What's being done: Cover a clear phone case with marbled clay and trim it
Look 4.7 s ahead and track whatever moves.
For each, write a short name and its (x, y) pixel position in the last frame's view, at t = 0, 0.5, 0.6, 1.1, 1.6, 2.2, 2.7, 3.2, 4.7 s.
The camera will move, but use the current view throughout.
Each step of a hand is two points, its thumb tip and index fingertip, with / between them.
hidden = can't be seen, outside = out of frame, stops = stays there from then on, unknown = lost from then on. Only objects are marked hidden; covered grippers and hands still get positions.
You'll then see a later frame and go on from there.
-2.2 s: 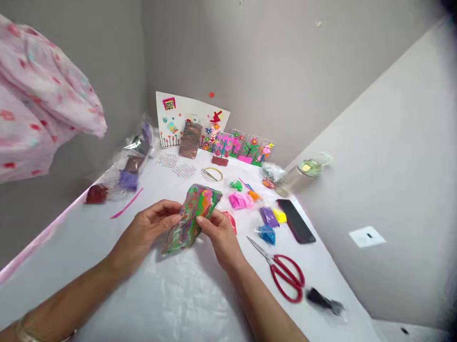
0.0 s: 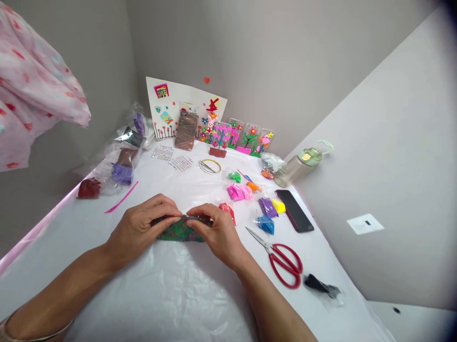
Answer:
phone case covered in green marbled clay: (182, 229) (182, 230) (182, 230) (181, 231) (179, 229) (174, 228) (172, 231) (168, 228) (160, 232)
right hand: (187, 221)/(184, 219) (184, 225)/(186, 222) (185, 224)/(187, 224) (182, 225)/(183, 224) (185, 226)/(184, 221) (184, 226)/(185, 221) (184, 225)/(183, 223) (183, 224)/(184, 218) (179, 224)/(176, 226)

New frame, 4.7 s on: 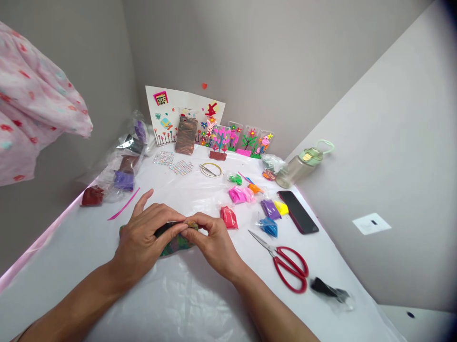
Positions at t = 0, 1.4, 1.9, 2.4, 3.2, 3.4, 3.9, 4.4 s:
phone case covered in green marbled clay: (161, 238) (175, 258) (172, 258) (170, 259) (154, 244) stops
left hand: (185, 223)/(183, 223) (186, 230)/(184, 225) (186, 233)/(188, 225) (186, 234)/(185, 231) (179, 228)/(188, 223) (180, 228)/(183, 212) (180, 227)/(179, 217) (183, 230)/(180, 220)
right hand: (180, 230)/(178, 232) (192, 225)/(188, 217) (188, 227)/(188, 223) (189, 228)/(185, 231) (187, 229)/(180, 225) (187, 229)/(180, 229) (189, 225)/(189, 216) (191, 220)/(189, 225)

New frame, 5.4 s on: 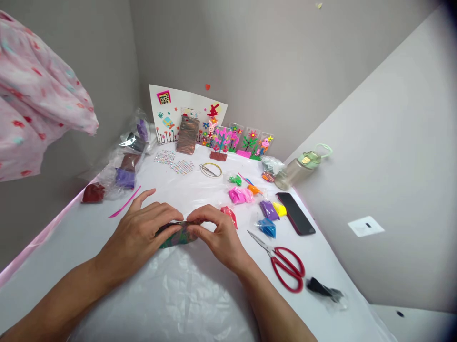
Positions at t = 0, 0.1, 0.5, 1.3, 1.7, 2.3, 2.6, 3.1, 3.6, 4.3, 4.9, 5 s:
phone case covered in green marbled clay: (168, 237) (170, 237) (173, 237) (175, 237) (175, 237) (177, 237) (177, 237) (177, 237) (177, 237) (172, 238) stops
left hand: (179, 224)/(180, 224) (180, 224)/(182, 225) (180, 224)/(180, 225) (177, 224)/(178, 225) (178, 225)/(177, 225) (179, 226)/(179, 226) (179, 227)/(178, 229) (178, 226)/(176, 225) (183, 231)/(185, 216) (183, 226)/(185, 226) stops

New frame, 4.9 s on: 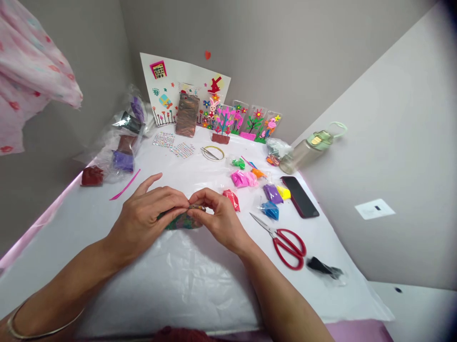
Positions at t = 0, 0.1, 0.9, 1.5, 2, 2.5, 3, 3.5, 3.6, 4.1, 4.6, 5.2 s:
phone case covered in green marbled clay: (170, 219) (170, 220) (166, 218) (172, 211) (180, 212) stops
left hand: (184, 207)/(187, 207) (183, 206)/(186, 209) (186, 207)/(191, 207) (178, 204)/(179, 198) (180, 205)/(181, 201) (177, 200)/(176, 202) (181, 203)/(183, 202) (182, 201)/(180, 201) (182, 202)/(180, 202) (177, 199)/(175, 200) (176, 199)/(176, 199) (180, 202)/(179, 200)
right hand: (189, 211)/(189, 206) (189, 212)/(188, 207) (188, 213)/(188, 202) (192, 207)/(196, 203) (190, 207)/(187, 208) (192, 202)/(189, 199) stops

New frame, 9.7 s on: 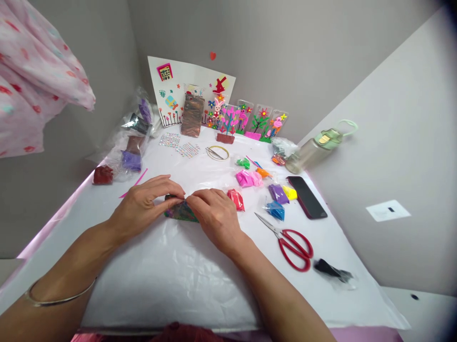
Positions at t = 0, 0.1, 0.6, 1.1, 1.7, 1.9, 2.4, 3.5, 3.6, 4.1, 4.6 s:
left hand: (182, 198)/(184, 200) (183, 198)/(184, 200) (177, 197)/(179, 195) (177, 196)/(180, 196) (178, 199)/(181, 198) (177, 199)/(186, 200) (182, 201)/(188, 196) (190, 197)/(189, 197) (188, 194)/(187, 195) (185, 195)/(189, 191) (187, 197)/(189, 195)
right hand: (193, 201)/(185, 203) (193, 201)/(186, 203) (193, 200)/(188, 204) (195, 200)/(191, 205) (193, 201)/(190, 206) (194, 200)/(191, 205) (193, 199)/(191, 205) (198, 201)/(197, 187) (204, 200)/(202, 184) (199, 200)/(200, 188) (201, 191)/(196, 200)

